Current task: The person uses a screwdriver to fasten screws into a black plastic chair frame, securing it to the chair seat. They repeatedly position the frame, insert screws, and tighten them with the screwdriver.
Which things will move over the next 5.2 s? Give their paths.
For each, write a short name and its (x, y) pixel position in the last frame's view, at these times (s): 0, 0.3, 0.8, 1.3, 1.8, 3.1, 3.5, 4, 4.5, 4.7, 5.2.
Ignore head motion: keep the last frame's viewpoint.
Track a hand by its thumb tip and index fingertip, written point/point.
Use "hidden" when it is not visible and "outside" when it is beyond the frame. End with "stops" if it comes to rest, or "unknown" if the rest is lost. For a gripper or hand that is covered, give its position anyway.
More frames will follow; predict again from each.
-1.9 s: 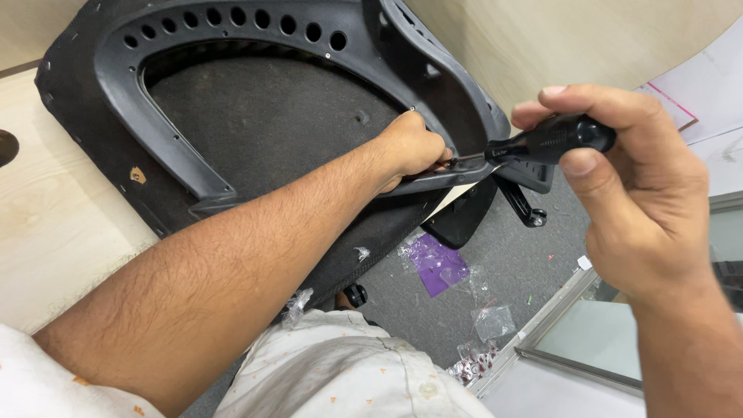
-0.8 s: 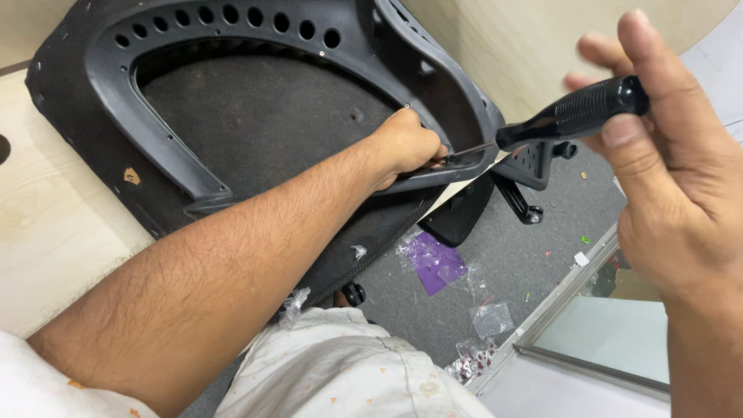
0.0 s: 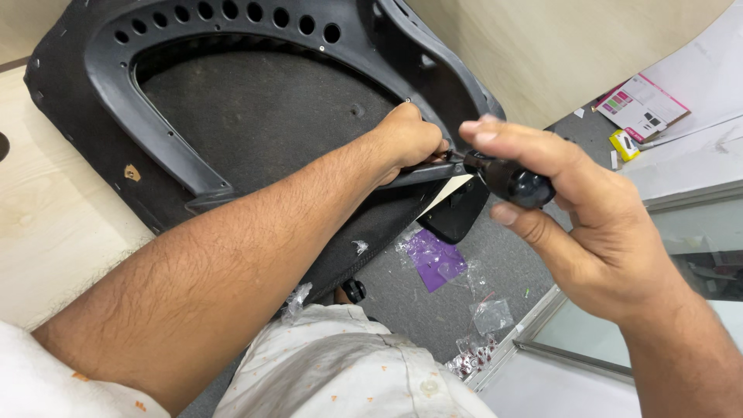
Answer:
black-handled screwdriver: (499, 174) (517, 142) (529, 161) (519, 148) (529, 174) (514, 181) (527, 188) (519, 182) (515, 186) (518, 169) (520, 175)
black plastic chair frame with holes: (284, 31) (283, 29) (285, 30) (284, 28) (285, 26) (252, 49) (257, 67) (259, 67) (250, 75) (251, 79) (254, 79)
left hand: (442, 143)/(440, 150) (443, 143)/(443, 149) (444, 144)/(443, 151) (443, 143)/(443, 149) (447, 144)/(445, 150) (446, 127)/(442, 119) (443, 130)/(443, 127) (443, 137)/(443, 134) (440, 130)/(437, 125) stops
right hand: (501, 186)/(513, 146) (523, 140)/(553, 96) (545, 162)/(554, 135) (550, 156)/(541, 111) (549, 199)/(545, 163) (529, 210)/(535, 181) (538, 183)/(527, 186) (528, 196)/(532, 196) (536, 213)/(527, 185) (526, 194)/(528, 167) (538, 190)/(527, 177)

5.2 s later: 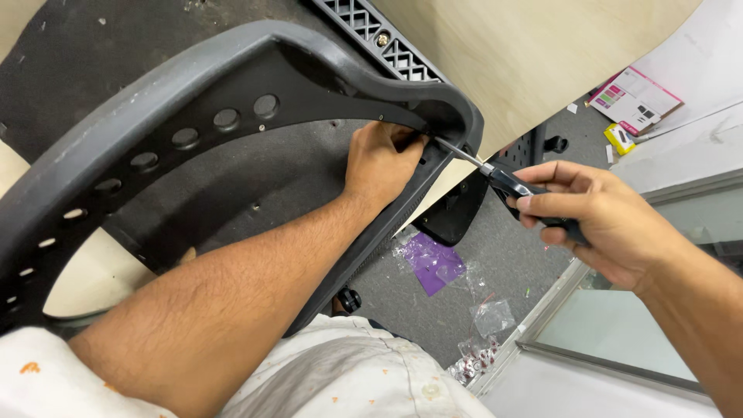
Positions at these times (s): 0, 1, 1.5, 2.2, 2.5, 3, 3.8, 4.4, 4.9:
black-handled screwdriver: (506, 182) (508, 166) (508, 169) (507, 170) (509, 169) (514, 151) (510, 151) (512, 155) (509, 159)
black plastic chair frame with holes: (228, 100) (222, 114) (223, 112) (219, 109) (220, 111) (223, 125) (222, 122) (235, 128) (236, 128)
right hand: (525, 199)/(514, 184) (528, 186)/(524, 157) (543, 201)/(536, 163) (535, 191)/(528, 160) (522, 174)/(516, 169) (534, 151)/(521, 148) (541, 179)/(535, 149) (531, 160)/(533, 152) (532, 164)/(536, 154)

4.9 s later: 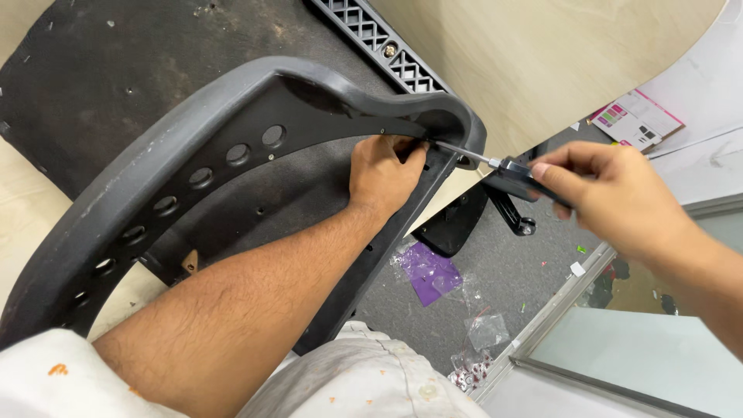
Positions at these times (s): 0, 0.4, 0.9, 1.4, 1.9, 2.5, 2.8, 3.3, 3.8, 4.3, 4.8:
black plastic chair frame with holes: (238, 132) (231, 138) (233, 137) (237, 138) (237, 137) (228, 137) (228, 136) (229, 133) (227, 128) (222, 129) (218, 125)
right hand: (538, 176)/(541, 165) (545, 180)/(544, 156) (555, 174)/(556, 151) (548, 177)/(553, 151) (548, 176)/(550, 170) (526, 170)/(527, 191) (546, 176)/(550, 158) (540, 174)/(549, 164) (537, 183)/(540, 167) (535, 200)/(533, 178) (536, 193)/(535, 176)

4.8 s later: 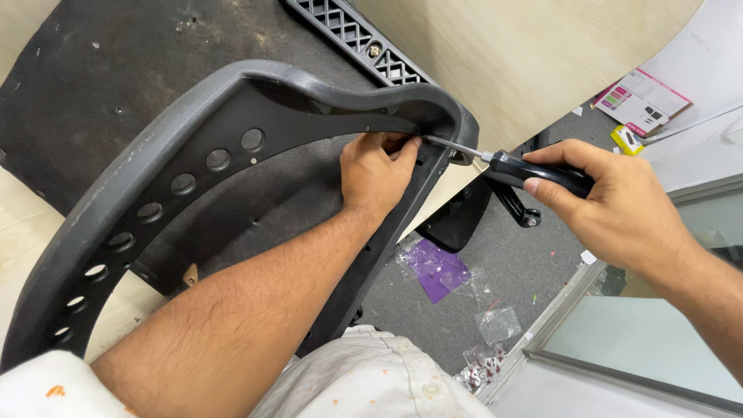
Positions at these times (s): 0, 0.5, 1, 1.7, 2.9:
black-handled screwdriver: (511, 166) (506, 164) (501, 157) stops
right hand: (533, 189)/(532, 172) (520, 183)/(519, 162) (514, 192)/(509, 151) (531, 175)/(525, 154) (521, 180)/(510, 150)

